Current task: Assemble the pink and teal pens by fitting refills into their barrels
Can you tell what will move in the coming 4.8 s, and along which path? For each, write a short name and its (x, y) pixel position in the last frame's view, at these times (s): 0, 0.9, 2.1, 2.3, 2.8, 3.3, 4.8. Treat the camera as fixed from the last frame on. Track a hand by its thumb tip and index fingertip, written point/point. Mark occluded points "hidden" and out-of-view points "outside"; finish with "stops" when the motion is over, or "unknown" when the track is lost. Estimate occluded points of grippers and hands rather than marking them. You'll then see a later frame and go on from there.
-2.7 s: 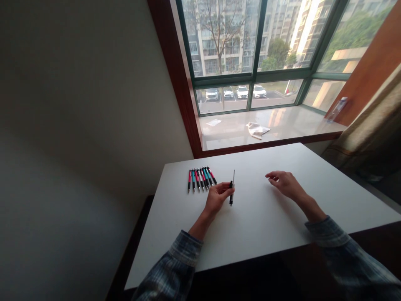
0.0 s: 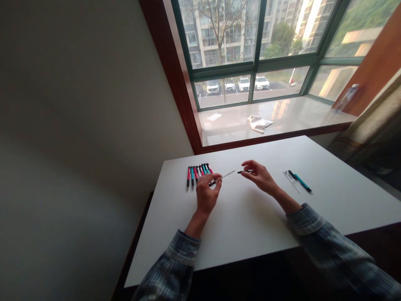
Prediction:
white pen barrel with black grip: (215, 181) (216, 181) (222, 184) stops
black pen top section: (244, 171) (242, 172) (237, 180) stops
left hand: (220, 180)/(221, 178) (220, 181)/(223, 179) (227, 184)/(229, 183) stops
right hand: (243, 172)/(242, 168) (243, 174)/(242, 170) (238, 179)/(237, 177) (237, 181)/(237, 183) (236, 179)/(239, 188) (240, 185)/(238, 182) (237, 183)/(239, 184)

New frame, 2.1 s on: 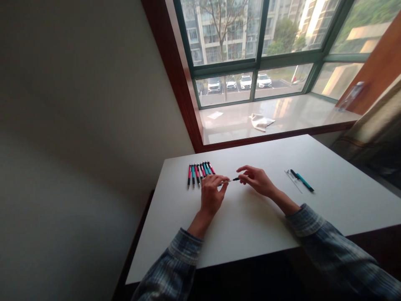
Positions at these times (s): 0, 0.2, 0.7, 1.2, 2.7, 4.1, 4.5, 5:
white pen barrel with black grip: (222, 182) (224, 183) (226, 184) (224, 183) (224, 183) (225, 183) (226, 180) (222, 190)
black pen top section: (237, 179) (236, 180) (237, 182) (237, 181) (237, 180) (237, 182) (238, 178) (231, 191)
left hand: (227, 183)/(230, 181) (228, 183)/(231, 182) (230, 185)/(233, 183) (229, 184)/(231, 183) (229, 184)/(231, 183) (230, 185)/(232, 184) (227, 180)/(225, 174) (216, 177)/(216, 167)
right hand: (239, 177)/(237, 175) (238, 180)/(238, 181) (237, 177)/(239, 187) (240, 183)/(238, 181) (237, 182)/(240, 182) (237, 182)/(240, 183) (238, 177)/(240, 183) (231, 193)/(231, 194)

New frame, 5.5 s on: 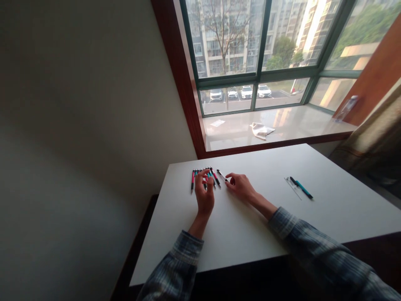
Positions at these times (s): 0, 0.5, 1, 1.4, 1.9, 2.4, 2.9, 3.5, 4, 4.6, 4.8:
black pen top section: (293, 180) (293, 180) (293, 180) (294, 177) (251, 186) (241, 186) (238, 185) stops
left hand: (209, 177)/(210, 172) (212, 178)/(213, 174) (217, 178)/(219, 175) (219, 179)/(220, 176) (245, 187)/(241, 180) (242, 190)/(242, 185) (238, 188)/(240, 184) (237, 187)/(240, 183) (238, 187)/(241, 184) stops
right hand: (227, 182)/(225, 178) (221, 180)/(218, 176) (299, 181)/(288, 164) (299, 185)/(286, 170) (253, 191)/(246, 176) (259, 184)/(255, 177) (281, 171)/(281, 172) (244, 181)/(243, 180) (243, 181)/(243, 185) (243, 184)/(244, 189) (243, 184)/(246, 189)

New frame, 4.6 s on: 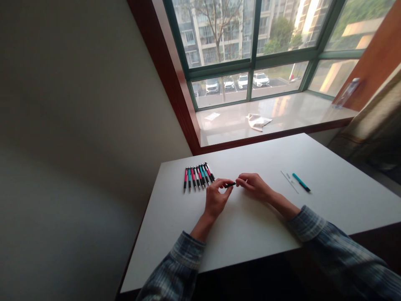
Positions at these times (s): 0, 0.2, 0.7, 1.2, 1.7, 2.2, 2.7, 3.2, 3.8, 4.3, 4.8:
teal pen barrel with black grip: (302, 183) (302, 183) (302, 183) (302, 182) (229, 185) stops
black pen top section: (229, 185) (230, 185) (228, 179) (222, 178) (224, 179) (225, 178) (225, 178) (226, 179) (230, 181) (230, 181) (225, 178)
left hand: (233, 186)/(234, 183) (233, 187)/(235, 183) (230, 181)/(228, 177) (231, 182)/(228, 178) (233, 186)/(232, 181) (232, 184)/(231, 179) (232, 183)/(231, 179) (230, 183)/(230, 178) (233, 186)/(235, 182) (234, 185)/(234, 181) (231, 182)/(230, 177)
right hand: (236, 181)/(238, 186) (237, 181)/(240, 187) (240, 181)/(240, 185) (303, 182)/(305, 180) (231, 191)/(233, 189) (283, 173)/(285, 170) (286, 173)/(285, 172) (241, 167)/(240, 165) (236, 176)/(235, 175) (238, 175)/(233, 174) (293, 183)/(293, 185)

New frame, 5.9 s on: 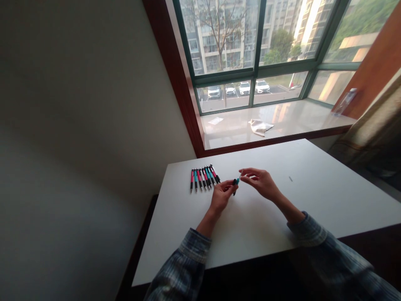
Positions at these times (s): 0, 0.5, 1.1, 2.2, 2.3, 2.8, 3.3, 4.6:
teal pen barrel with black grip: (236, 186) (235, 185) (234, 187) (236, 187) (235, 187) (235, 187) (236, 188) (222, 180)
black pen top section: (234, 182) (233, 181) (232, 180) (235, 181) (235, 182) (235, 181) (236, 181) (244, 168)
small metal spring: (291, 179) (288, 176) (249, 162) (246, 168) (246, 167) (243, 169) hidden hidden
left hand: (240, 185)/(239, 181) (238, 184)/(237, 179) (238, 184)/(237, 180) (240, 185)/(239, 182) (240, 185)/(239, 182) (240, 185)/(239, 182) (242, 186)/(242, 184) (224, 180)/(226, 176)
right hand: (243, 176)/(241, 173) (288, 176)/(289, 177) (251, 159)/(250, 156) (246, 166)/(246, 163) (247, 166)/(247, 163) (244, 170)/(243, 167) (237, 183)/(236, 181) (247, 168)/(244, 166)

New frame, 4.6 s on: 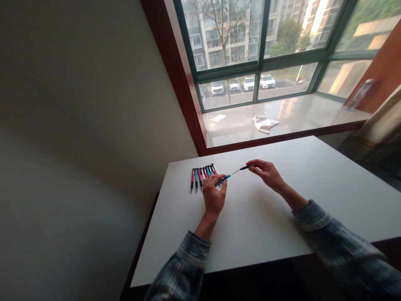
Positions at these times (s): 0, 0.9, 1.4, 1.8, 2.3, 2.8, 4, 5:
teal pen barrel with black grip: (223, 180) (230, 180) (230, 182) (231, 182) (231, 181) (231, 182) (226, 174) hidden
black pen top section: (246, 167) (240, 177) (240, 179) (240, 179) (240, 178) (241, 180) (220, 167) hidden
bunch of pink and teal pens: (202, 176) (202, 176) (202, 176) (202, 176) (202, 176) (202, 176) (202, 176) (186, 174)
left hand: (225, 180)/(227, 176) (230, 182)/(232, 178) (231, 183)/(234, 180) (231, 183)/(234, 180) (231, 183)/(234, 180) (231, 183)/(233, 181) (196, 176)/(191, 171) (187, 178)/(186, 174)
right hand: (249, 168)/(246, 165) (243, 176)/(243, 175) (242, 177)/(244, 179) (242, 178)/(244, 180) (242, 177)/(244, 181) (241, 180)/(244, 181) (223, 176)/(226, 173) (199, 176)/(203, 176)

